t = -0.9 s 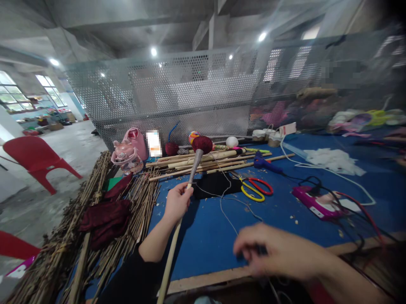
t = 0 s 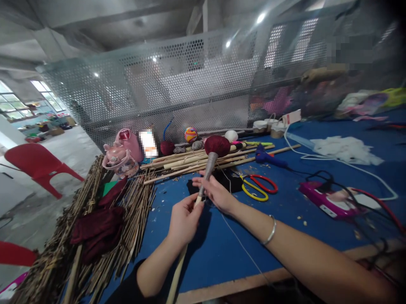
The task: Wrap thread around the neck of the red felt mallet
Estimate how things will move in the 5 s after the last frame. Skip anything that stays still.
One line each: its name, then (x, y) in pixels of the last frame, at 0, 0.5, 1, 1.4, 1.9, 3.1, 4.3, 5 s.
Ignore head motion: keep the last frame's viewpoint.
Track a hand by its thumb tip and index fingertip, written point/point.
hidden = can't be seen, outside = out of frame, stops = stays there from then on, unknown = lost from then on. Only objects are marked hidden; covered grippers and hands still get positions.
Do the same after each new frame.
red felt mallet with wooden handle: (193, 216) (187, 213) (191, 212) (189, 212) (189, 213) (188, 223) (183, 226) (190, 223)
long grey thread: (237, 238) (235, 233) (237, 233) (237, 234) (238, 235) (241, 241) (248, 246) (211, 256)
left hand: (204, 202)/(204, 195) (197, 195)/(194, 195) (200, 196)/(198, 198) (193, 193)/(196, 197) (195, 194)/(191, 198) (192, 190)/(193, 201) (190, 191)/(189, 199) (197, 196)/(196, 208)
right hand: (203, 177)/(199, 175) (196, 193)/(199, 198) (198, 194)/(199, 193) (195, 199)/(189, 194) (196, 196)/(192, 192) (194, 197)/(194, 197) outside (213, 220)/(205, 194)

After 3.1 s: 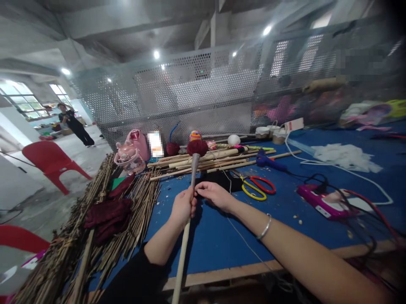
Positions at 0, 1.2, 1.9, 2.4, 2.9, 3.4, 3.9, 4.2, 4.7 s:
red felt mallet with wooden handle: (189, 215) (185, 216) (191, 214) (188, 209) (197, 201) (200, 204) stops
long grey thread: (237, 231) (244, 239) (209, 244) (211, 233) (214, 225) stops
left hand: (194, 185)/(195, 195) (192, 185)/(192, 193) (198, 190)/(197, 201) (193, 185)/(194, 197) (195, 178)/(204, 193) (204, 187)/(206, 195) (205, 190)/(210, 196) (210, 195)/(202, 199) (211, 196)/(203, 200)
right hand: (195, 191)/(196, 192) outside (212, 210)/(206, 188) (200, 192)/(197, 190) (201, 185)/(198, 185) (203, 183)/(201, 188) (205, 184)/(200, 186) (202, 183)/(204, 189) (203, 182)/(204, 187)

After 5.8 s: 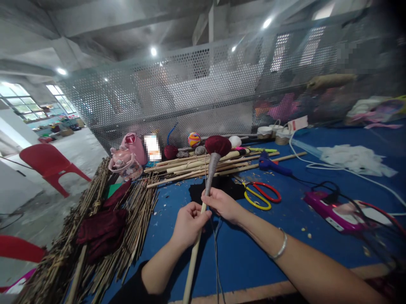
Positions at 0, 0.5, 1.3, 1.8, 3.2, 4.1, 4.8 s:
red felt mallet with wooden handle: (201, 221) (205, 216) (191, 246) (190, 249) (199, 230) (207, 228) (199, 227)
long grey thread: (216, 247) (220, 241) (216, 272) (213, 273) (212, 256) (224, 257) (225, 256)
left hand: (213, 210)/(205, 214) (202, 201)/(208, 214) (186, 175)/(192, 180) (182, 181)/(192, 181) (194, 176)/(194, 172) (214, 210)/(210, 218) (212, 209)/(205, 208)
right hand: (201, 196)/(204, 198) (200, 196)/(204, 200) (182, 234)/(188, 231) (183, 238)/(188, 235) (191, 215)/(198, 216) (199, 200)/(204, 202) (202, 196)/(204, 197)

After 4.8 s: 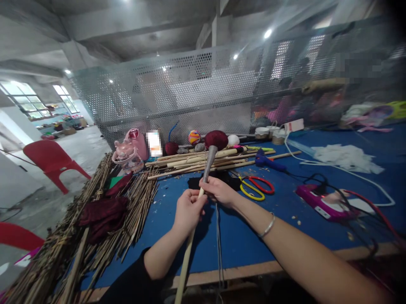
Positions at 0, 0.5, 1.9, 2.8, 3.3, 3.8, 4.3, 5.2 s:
long grey thread: (219, 236) (220, 236) (221, 233) (223, 231) (225, 233) (226, 233) stops
left hand: (209, 194)/(202, 195) (209, 191)/(200, 194) (203, 191)/(200, 196) stops

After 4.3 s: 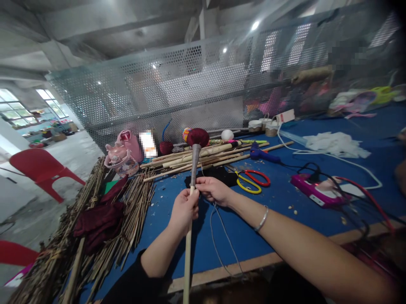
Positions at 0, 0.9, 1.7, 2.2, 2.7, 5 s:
red felt mallet with wooden handle: (191, 209) (193, 210) (195, 210) (196, 210) (195, 210) (173, 214)
long grey thread: (225, 231) (227, 232) (232, 234) (232, 233) (234, 232) (206, 231)
left hand: (198, 188)/(196, 195) (200, 189)/(199, 195) (203, 195)/(196, 199) (203, 195)/(198, 199) (199, 193)/(202, 193) (178, 182)/(182, 188)
right hand: (195, 187)/(193, 187) (195, 184)/(196, 188) (196, 182)/(198, 186) (196, 184)/(199, 187) (196, 182)/(199, 186) (270, 217)/(268, 220)

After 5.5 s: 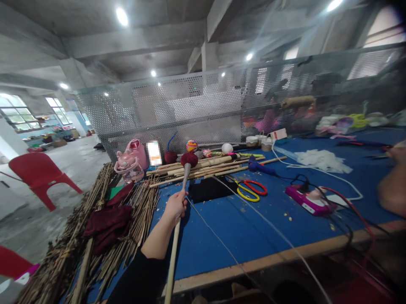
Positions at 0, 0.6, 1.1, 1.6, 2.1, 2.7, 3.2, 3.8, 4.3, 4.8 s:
red felt mallet with wooden handle: (179, 218) (183, 217) (181, 217) (181, 217) (183, 216) (190, 210) (195, 211) (206, 210) (209, 212) (209, 212)
long grey thread: (215, 232) (221, 233) (222, 232) (220, 231) (216, 232) (233, 230) (235, 233) (238, 230) stops
left hand: (186, 187)/(188, 194) (190, 188)/(193, 194) (189, 188)/(193, 193) (189, 187)/(193, 193) (191, 188)/(195, 195) (196, 189)/(199, 195) (204, 192)/(197, 196) (211, 194)/(205, 200) (212, 193)/(207, 199) (213, 201)/(213, 204)

